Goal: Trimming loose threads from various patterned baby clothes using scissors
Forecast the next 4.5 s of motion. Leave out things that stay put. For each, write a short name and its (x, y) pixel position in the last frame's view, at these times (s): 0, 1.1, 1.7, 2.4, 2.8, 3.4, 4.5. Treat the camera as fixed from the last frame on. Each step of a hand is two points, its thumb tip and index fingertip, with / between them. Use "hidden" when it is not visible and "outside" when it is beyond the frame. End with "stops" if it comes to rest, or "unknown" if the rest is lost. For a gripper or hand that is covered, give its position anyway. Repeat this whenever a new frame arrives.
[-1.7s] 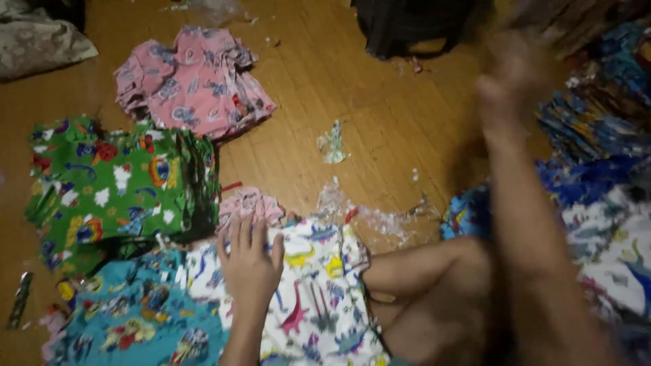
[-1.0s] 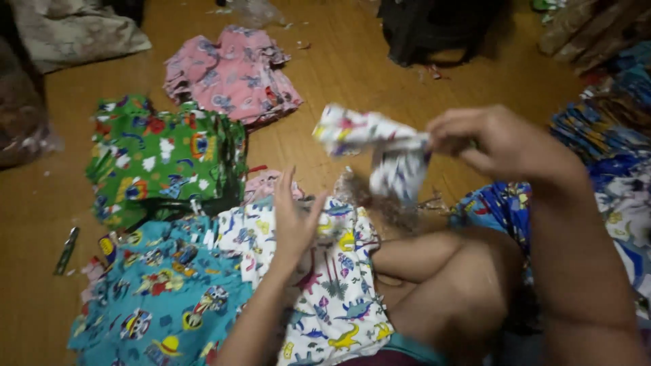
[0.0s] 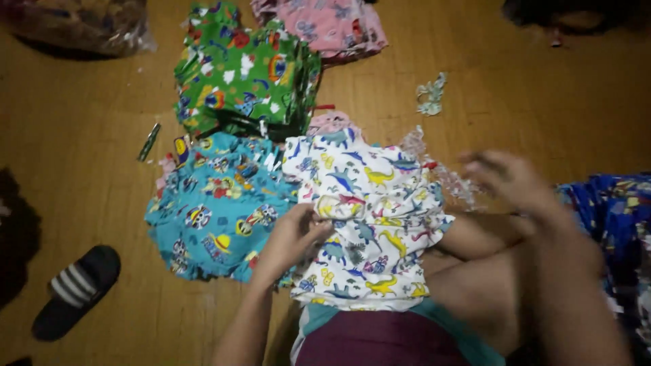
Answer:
white dinosaur-print baby shirt: (368, 232) (387, 224) (386, 231) (390, 234) (459, 212) (568, 212) (431, 207)
green-handled thread snips: (488, 165) (448, 199) (440, 215) (421, 224) hidden hidden (477, 237)
left hand: (325, 229)/(318, 221) (351, 205)/(353, 207) (384, 213)/(391, 209) (388, 220)/(398, 216) (430, 247)/(420, 186) (440, 254)/(457, 254) (429, 222)/(432, 205)
right hand: (476, 169)/(468, 158) (427, 194)/(414, 190) (423, 216)/(425, 184) (405, 229)/(406, 216) (471, 222)/(487, 193) (506, 252)/(576, 169) (447, 251)/(456, 222)

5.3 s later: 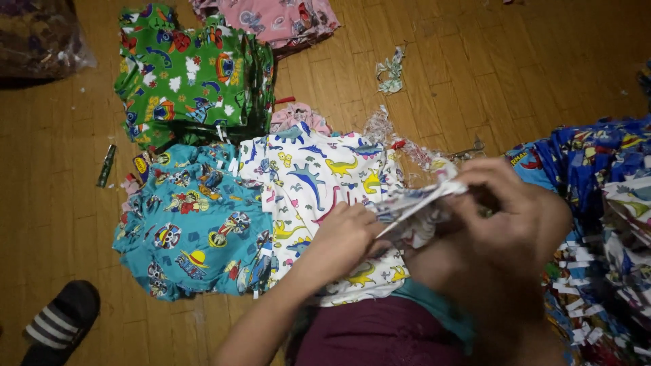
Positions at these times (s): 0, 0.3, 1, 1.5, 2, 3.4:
white dinosaur-print baby shirt: (417, 211) (405, 208) (398, 221) (407, 220) (377, 230) (356, 207)
green-handled thread snips: (482, 206) (461, 208) (463, 196) (465, 187) hidden (417, 215)
left hand: (388, 243)/(384, 230) (393, 228)/(386, 233) (379, 223)/(384, 206) (368, 212)/(381, 218) (363, 217)/(365, 190) (372, 200)/(346, 184)
right hand: (443, 193)/(446, 188) (431, 234)/(422, 176) (413, 218)/(407, 204) (428, 183)/(414, 189) (376, 218)/(366, 206) (389, 223)/(396, 199)

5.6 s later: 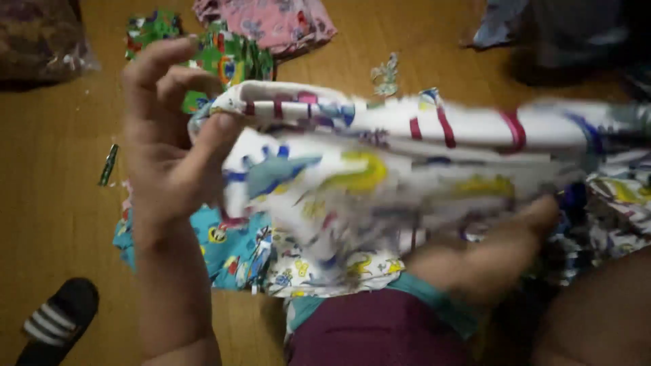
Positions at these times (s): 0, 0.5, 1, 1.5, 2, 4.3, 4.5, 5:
white dinosaur-print baby shirt: (392, 168) (350, 192) (336, 199) (340, 201) (340, 204) (320, 168) stops
white dinosaur-print baby shirt: hidden (465, 143) (465, 143) (465, 143) (465, 143) (419, 244) (326, 232) (344, 232)
green-handled thread snips: hidden (448, 207) (428, 228) (478, 235) hidden hidden hidden hidden
left hand: (233, 125)/(196, 55) (284, 161)/(279, 154) (292, 286)/(290, 260) (246, 268)/(247, 264) (305, 215)/(303, 211) (350, 200)/(349, 174) (288, 204)/(282, 175) (296, 218)/(297, 216)
right hand: (597, 139)/(606, 129) (433, 214)/(429, 202) (404, 243)/(407, 233) (450, 237)/(454, 230) (403, 212)/(402, 211) unknown

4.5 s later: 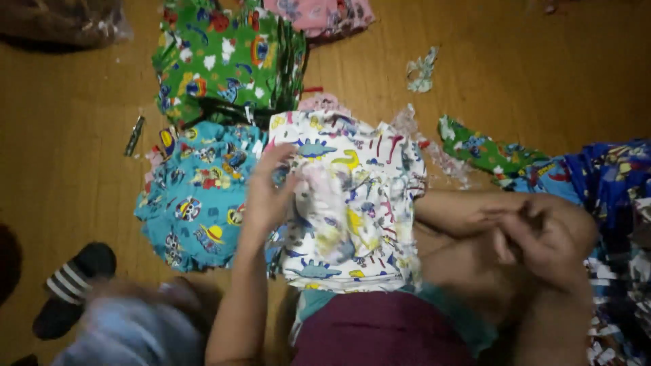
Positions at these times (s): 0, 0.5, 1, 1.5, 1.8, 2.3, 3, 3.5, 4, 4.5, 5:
white dinosaur-print baby shirt: (344, 213) (362, 215) (359, 219) (357, 223) (352, 220) (351, 221) (400, 224) (376, 245) (408, 220) (352, 219) (361, 214)
green-handled thread snips: hidden hidden (426, 216) (380, 198) (369, 196) (355, 194) (506, 177) (417, 225) (492, 188) (433, 200) (419, 220)
left hand: (307, 182)/(303, 152) (314, 197)/(315, 195) (323, 189)/(317, 190) (361, 222)/(353, 221) (363, 217)/(357, 213) (364, 215)/(357, 209) (354, 240)/(332, 254) (362, 214)/(382, 228) (378, 234)/(373, 245) (386, 215)/(370, 197) (381, 220)/(372, 217)
right hand: (510, 229)/(505, 237) (500, 251)/(490, 278) (435, 216)/(425, 206) (368, 206)/(368, 181) (358, 207)/(360, 185) (349, 206)/(350, 190) (449, 214)/(460, 195) (408, 244)/(394, 210) (465, 206)/(452, 184) (414, 209)/(417, 175) (401, 235)/(403, 205)

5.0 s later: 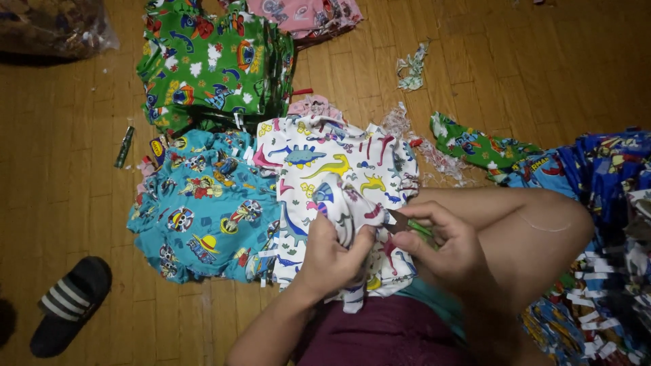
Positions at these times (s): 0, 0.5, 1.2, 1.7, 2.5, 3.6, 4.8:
white dinosaur-print baby shirt: (351, 224) (352, 224) (355, 224) (373, 233) (368, 246) (355, 230) (350, 213)
green-handled thread snips: (411, 226) (413, 227) (412, 227) (437, 224) (442, 188) (401, 207) (398, 207)
left hand: (372, 229)/(362, 225) (369, 230)/(363, 231) (370, 229)/(367, 224) (385, 252)/(371, 248) (297, 181)/(360, 224) (346, 226)/(344, 194) (365, 207)/(339, 183)
right hand: (393, 242)/(393, 211) (395, 244)/(397, 218) (397, 243)/(398, 217) (404, 242)/(403, 222) (401, 217)/(405, 197) (378, 209)/(381, 213) (371, 212)/(384, 194)

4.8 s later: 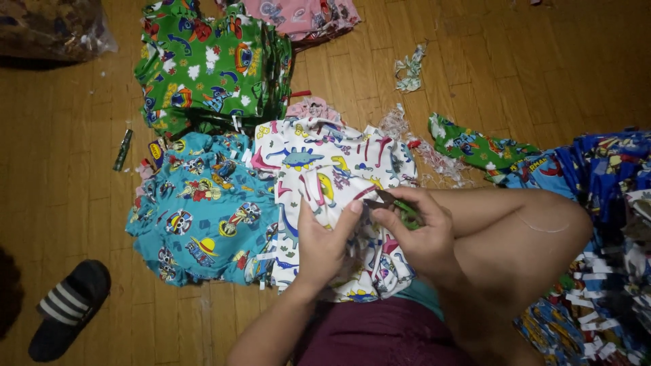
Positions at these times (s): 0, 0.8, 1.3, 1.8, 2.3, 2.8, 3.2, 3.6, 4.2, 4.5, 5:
white dinosaur-print baby shirt: (348, 213) (347, 214) (369, 221) (466, 148) (369, 188) (339, 179) (339, 184) (341, 187) stops
green-handled thread snips: (397, 207) (401, 207) (418, 213) (427, 213) (432, 214) (437, 214) (430, 235) (412, 223) (384, 204) (366, 212) (370, 218)
left hand: (363, 208)/(338, 184) (363, 208)/(346, 196) (383, 237)/(370, 237) (289, 194)/(291, 179) (211, 141)/(150, 69) (246, 214)/(248, 206) (296, 243)/(288, 225) (272, 221)/(277, 215) (312, 201)/(303, 187) (336, 210)/(317, 179) (344, 220)/(327, 190)
right hand: (369, 213)/(383, 194) (379, 218)/(388, 193) (386, 226)/(395, 191) (616, 170)/(609, 146) (552, 130)/(553, 138) (410, 226)/(417, 218) (405, 245)/(409, 229) (427, 204)/(433, 209) (365, 213)/(368, 190) (341, 223)/(347, 203) (351, 223)/(351, 213)

